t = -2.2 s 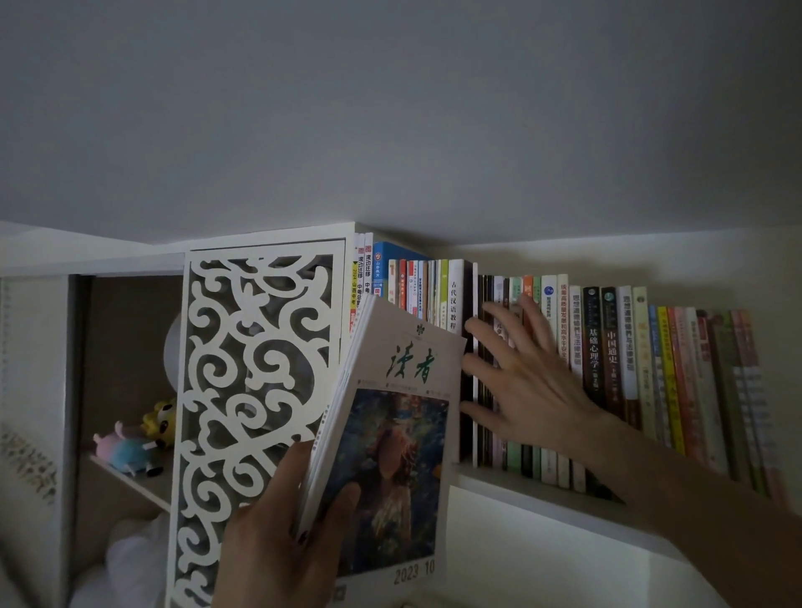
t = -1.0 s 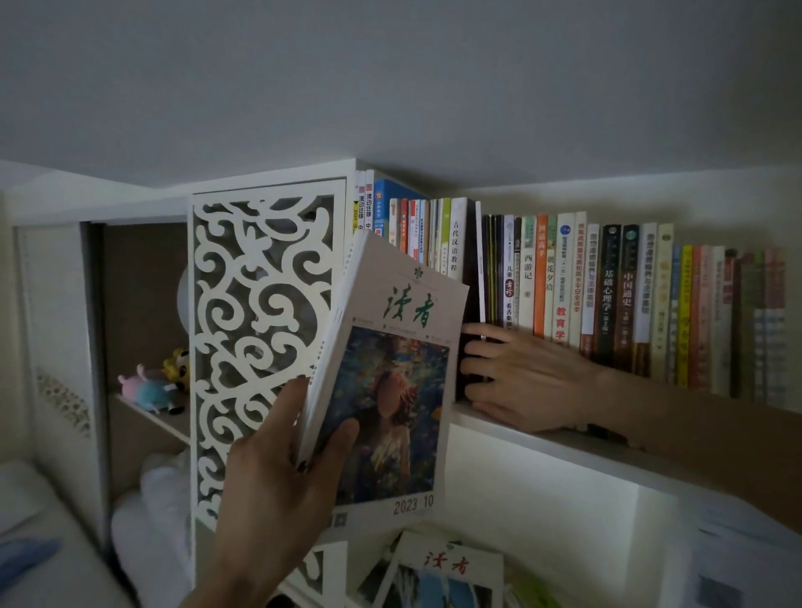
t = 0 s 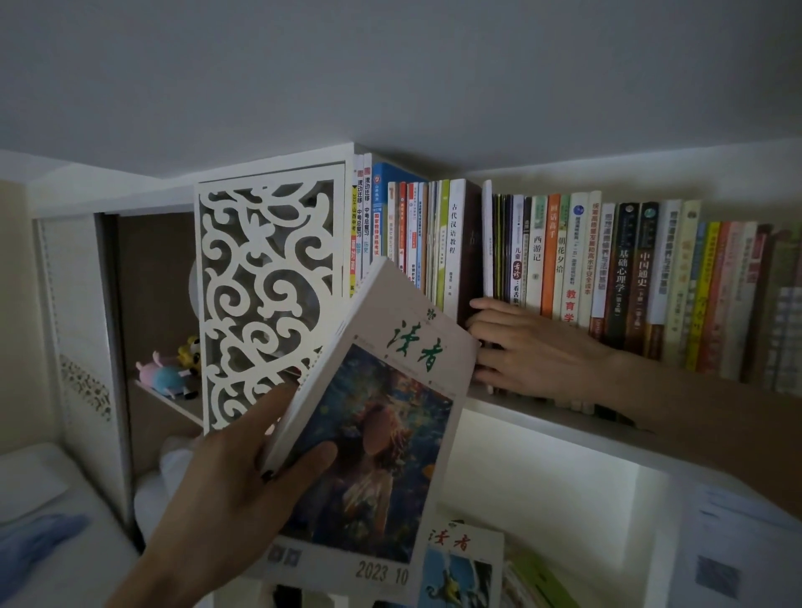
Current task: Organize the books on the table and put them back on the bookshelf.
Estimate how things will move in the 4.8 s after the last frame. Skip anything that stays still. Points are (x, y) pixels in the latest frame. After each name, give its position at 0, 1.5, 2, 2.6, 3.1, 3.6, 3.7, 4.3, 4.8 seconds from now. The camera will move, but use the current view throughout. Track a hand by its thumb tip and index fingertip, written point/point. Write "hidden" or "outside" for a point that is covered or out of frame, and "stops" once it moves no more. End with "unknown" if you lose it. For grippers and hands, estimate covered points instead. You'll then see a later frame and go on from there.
Reader magazines with girl portrait cover: (370, 441) (421, 311) (451, 268) (465, 280) (470, 288) (470, 288) (473, 293) (465, 287) (465, 287)
left hand: (336, 462)/(325, 408) (395, 312)/(381, 291) (440, 295)/(413, 272) (477, 300)/(437, 254) (489, 301)/(465, 257) (489, 299)/(457, 251) (492, 299)/(455, 250) (493, 333)/(463, 280) (521, 339)/(467, 277)
right hand: (475, 368)/(476, 355) (473, 320)/(485, 284) (471, 334)/(475, 285) (489, 299)/(482, 255) (497, 289)/(484, 235) (495, 289)/(483, 236) (498, 290)/(481, 237) (688, 330)/outside (584, 372)/(780, 289)

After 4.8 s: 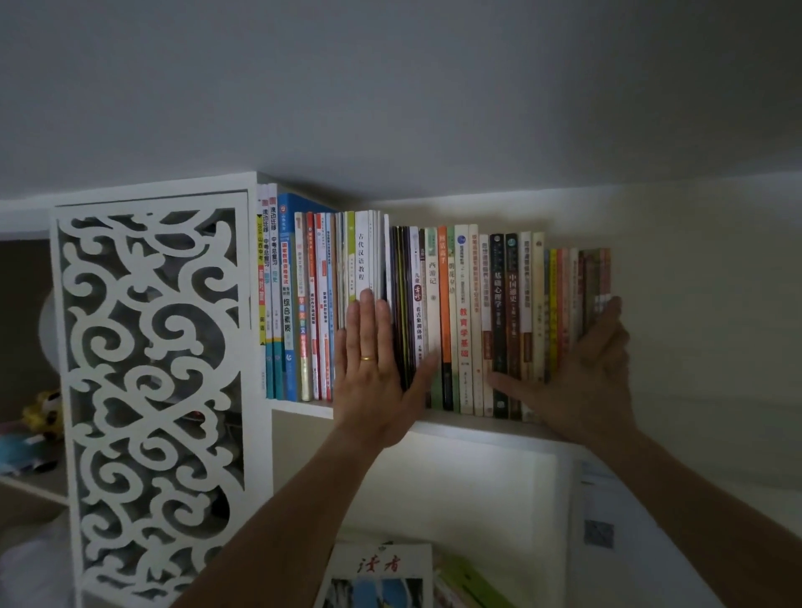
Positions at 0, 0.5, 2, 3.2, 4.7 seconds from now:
Reader magazine with blue sky cover: (378, 589) (378, 589) (378, 589) outside (320, 553)
left hand: (430, 355)/(378, 302) (467, 356)/(391, 302) (499, 428)/(498, 378) outside (293, 578)/(273, 537)
right hand: (484, 379)/(609, 298) (470, 385)/(573, 293) (544, 395)/(555, 334) outside (426, 470)/(435, 426)

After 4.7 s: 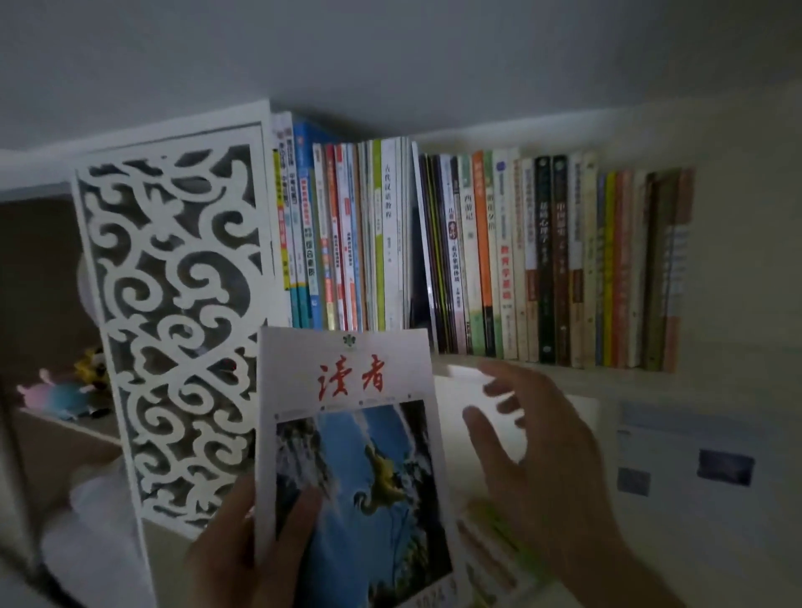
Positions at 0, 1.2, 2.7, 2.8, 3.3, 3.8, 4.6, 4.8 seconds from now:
Reader magazine with blue sky cover: (357, 483) (314, 393) (410, 250) (411, 253) (412, 255) (419, 299) stops
picture books with dark Nüwa goddess cover: hidden (395, 503) (395, 503) (395, 503) (395, 503) (395, 503) (402, 525) (407, 531)
stack of storybooks with pink front and green back: (499, 558) (499, 558) (499, 558) (499, 558) (499, 558) (499, 558) (499, 558) (484, 545)
left hand: (331, 507)/(309, 467) (297, 328)/(319, 299) (424, 242)/(398, 217) (430, 246)/(385, 204) (448, 255)/(392, 203) (398, 371)/(385, 322) (371, 538)/(357, 532) (371, 543)/(358, 526)
right hand: (463, 409)/(472, 365) (421, 297)/(421, 279) (432, 250)/(419, 202) (436, 227)/(418, 171) (405, 205)/(406, 148) (402, 373)/(411, 319) (412, 603)/(434, 527) outside/(471, 577)

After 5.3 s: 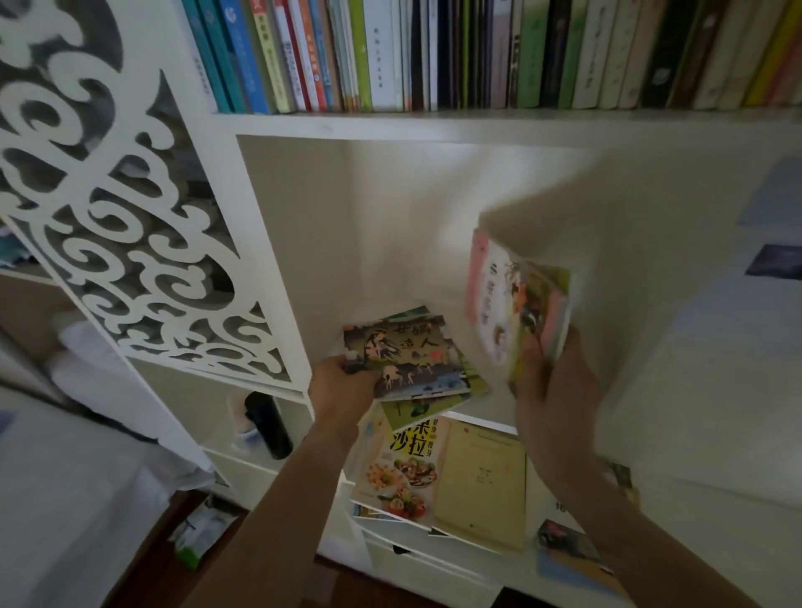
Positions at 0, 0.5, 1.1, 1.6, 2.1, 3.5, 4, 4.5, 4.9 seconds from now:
picture books with dark Nüwa goddess cover: (403, 359) (371, 353) (415, 290) (481, 265) (480, 296) outside outside outside outside
stack of storybooks with pink front and green back: (516, 313) (445, 363) (492, 313) (486, 319) (487, 365) outside outside outside outside
left hand: (373, 374)/(361, 373) (409, 360)/(407, 365) (435, 342)/(431, 305) (481, 339)/(440, 300) (470, 388)/(438, 331) outside outside outside outside
right hand: (532, 336)/(535, 333) (475, 381)/(483, 387) (500, 344)/(511, 315) (497, 351)/(511, 306) (508, 386)/(531, 350) outside outside outside outside

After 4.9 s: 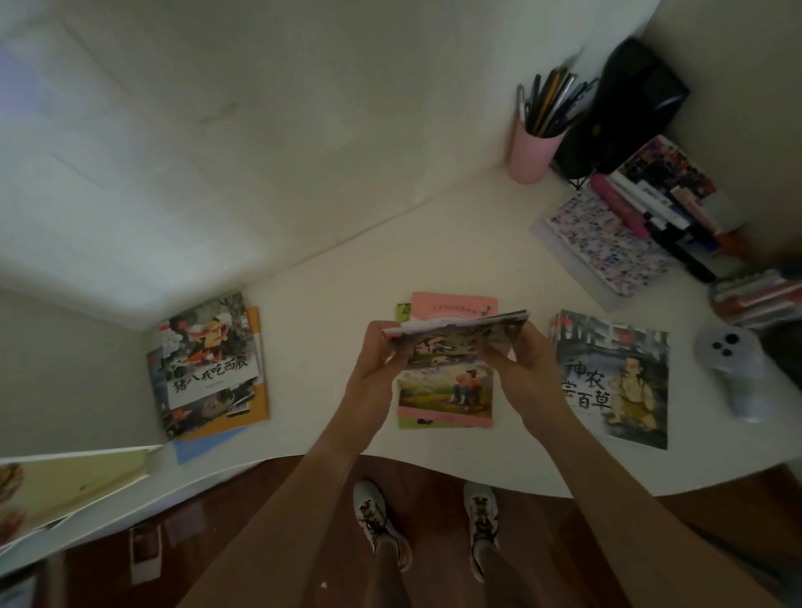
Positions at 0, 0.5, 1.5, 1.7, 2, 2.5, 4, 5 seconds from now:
picture books with dark Nüwa goddess cover: (455, 341) (541, 335) (615, 375) stops
stack of storybooks with pink front and green back: (449, 372) (449, 372) (452, 360) (447, 356) (448, 366) (451, 343) hidden hidden
left hand: (398, 355)/(408, 345) (507, 343)/(499, 328) (478, 350)/(460, 333) (417, 361)/(389, 354) (427, 348)/(412, 350) (414, 363)/(412, 337) unknown
right hand: (482, 346)/(482, 319) (605, 352)/(623, 335) (542, 366)/(562, 337) (465, 366)/(491, 346) (458, 383)/(484, 362) (470, 361)/(470, 329) unknown

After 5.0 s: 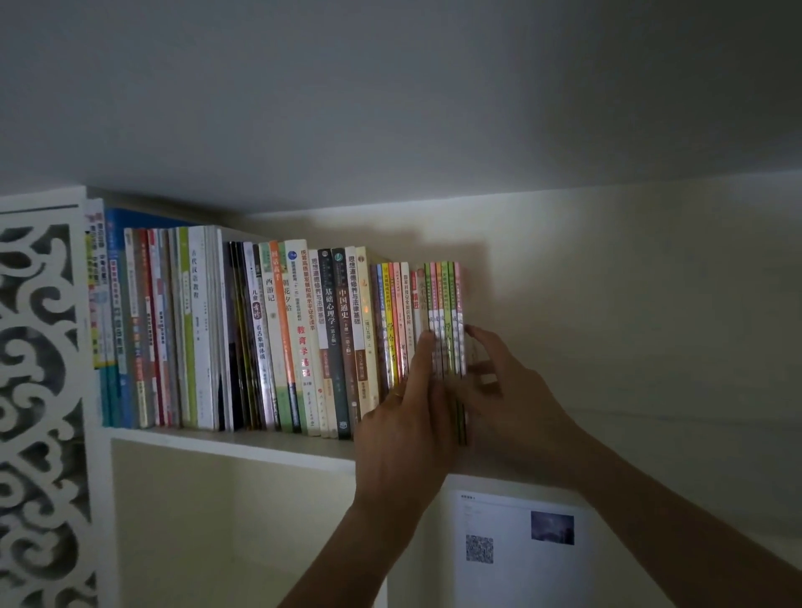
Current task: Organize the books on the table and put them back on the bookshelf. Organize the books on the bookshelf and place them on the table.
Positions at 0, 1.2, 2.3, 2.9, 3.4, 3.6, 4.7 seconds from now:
stack of storybooks with pink front and green back: (447, 351) (480, 382) hidden hidden hidden hidden hidden
left hand: (447, 381)/(432, 332) (537, 572)/(498, 502) outside outside outside outside outside
right hand: (445, 375)/(459, 319) (578, 578)/(581, 511) outside outside outside outside outside

